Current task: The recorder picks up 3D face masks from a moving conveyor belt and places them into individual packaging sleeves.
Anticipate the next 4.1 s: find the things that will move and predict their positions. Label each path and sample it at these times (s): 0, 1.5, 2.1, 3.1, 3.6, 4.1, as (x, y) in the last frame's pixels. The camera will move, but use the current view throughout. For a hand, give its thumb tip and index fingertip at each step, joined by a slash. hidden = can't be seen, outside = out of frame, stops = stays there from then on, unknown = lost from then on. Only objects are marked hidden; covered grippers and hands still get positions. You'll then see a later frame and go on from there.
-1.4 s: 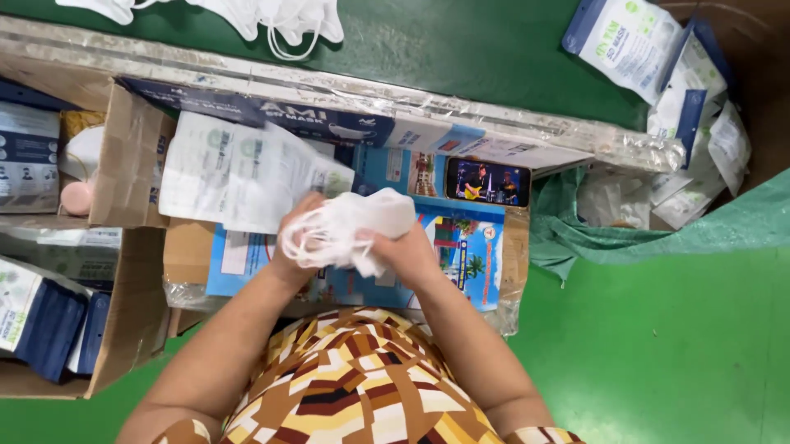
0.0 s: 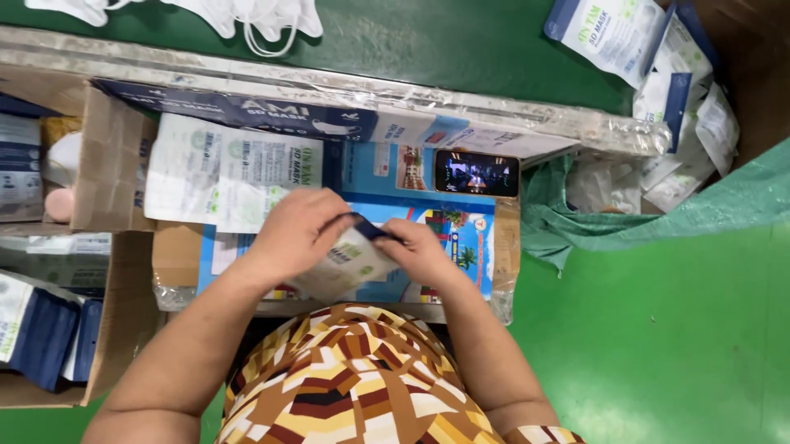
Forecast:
white and navy packaging sleeve: (342, 260) (647, 65) stops
stack of white 3D masks: (281, 16) (381, 239) (447, 287) (367, 229) (367, 221) hidden
white and navy packaging sleeve: (274, 183) (274, 183) (273, 186) (313, 184) (325, 256) (349, 253)
left hand: (349, 222)/(345, 217) (361, 270)/(384, 205) (326, 212)/(323, 188) (345, 230)/(335, 226) (340, 209)/(333, 200) (344, 223)/(338, 216)
right hand: (381, 242)/(382, 240) (372, 256)/(397, 209) (416, 249)/(409, 240) (372, 225)/(375, 209) (360, 254)/(357, 236) (367, 258)/(366, 238)

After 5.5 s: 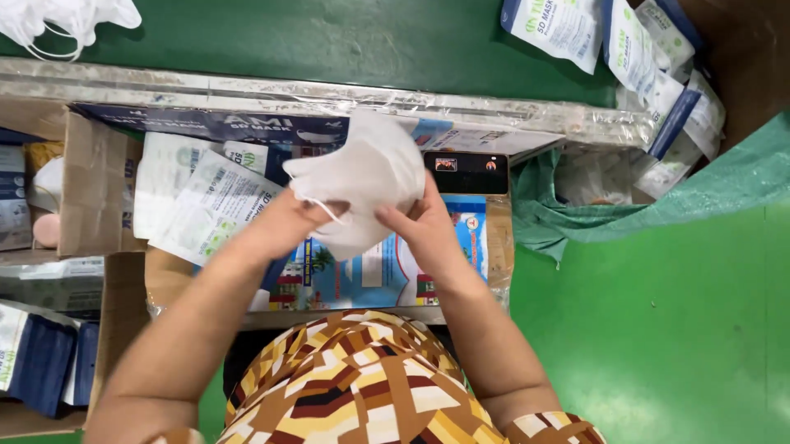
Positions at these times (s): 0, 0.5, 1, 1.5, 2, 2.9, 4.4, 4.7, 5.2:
stack of white 3D masks: (362, 183) (353, 228) (358, 235) (364, 235) (379, 215) (364, 234) hidden hidden hidden
white and navy packaging sleeve: (220, 210) (220, 210) (220, 210) (220, 210) (240, 215) (319, 238) (566, 22) stops
stack of white 3D masks: hidden hidden hidden hidden (237, 34) (237, 34) outside (336, 109) (353, 232)
left hand: (336, 209)/(337, 167) (334, 240)/(348, 202) (338, 256)/(350, 185) (343, 250)/(366, 210) (310, 238)/(305, 218) (336, 224)/(328, 196) (251, 19)/outside (311, 133)/(319, 104) (343, 263)/(343, 196)
right hand: (390, 211)/(404, 162) (371, 249)/(373, 218) (364, 252)/(381, 210) (366, 250)/(364, 228) (396, 226)/(396, 204) (356, 255)/(352, 238) (422, 218)/(408, 208) (434, 195)/(427, 161) (357, 255)/(383, 200)

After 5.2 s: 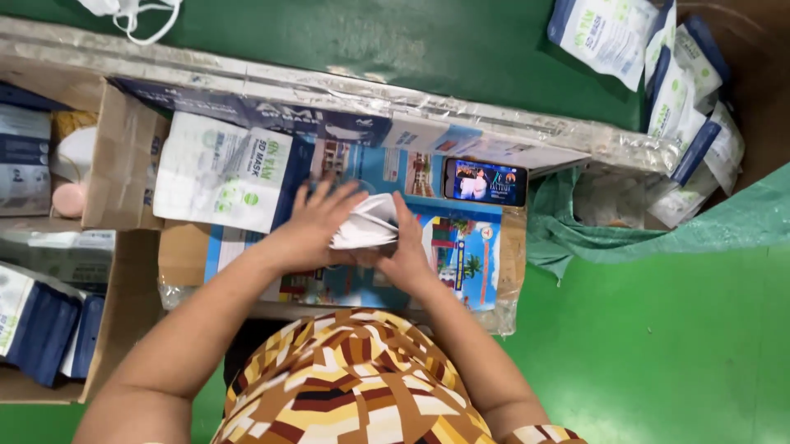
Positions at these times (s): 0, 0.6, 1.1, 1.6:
stack of white 3D masks: (367, 223) (374, 212) (374, 239) (390, 205)
left hand: (354, 253)/(361, 186) (359, 249)/(375, 194) (338, 236)/(352, 195) (290, 187)/(284, 176)
right hand: (368, 247)/(399, 194) (370, 246)/(394, 210) (379, 251)/(379, 232) (400, 225)/(402, 199)

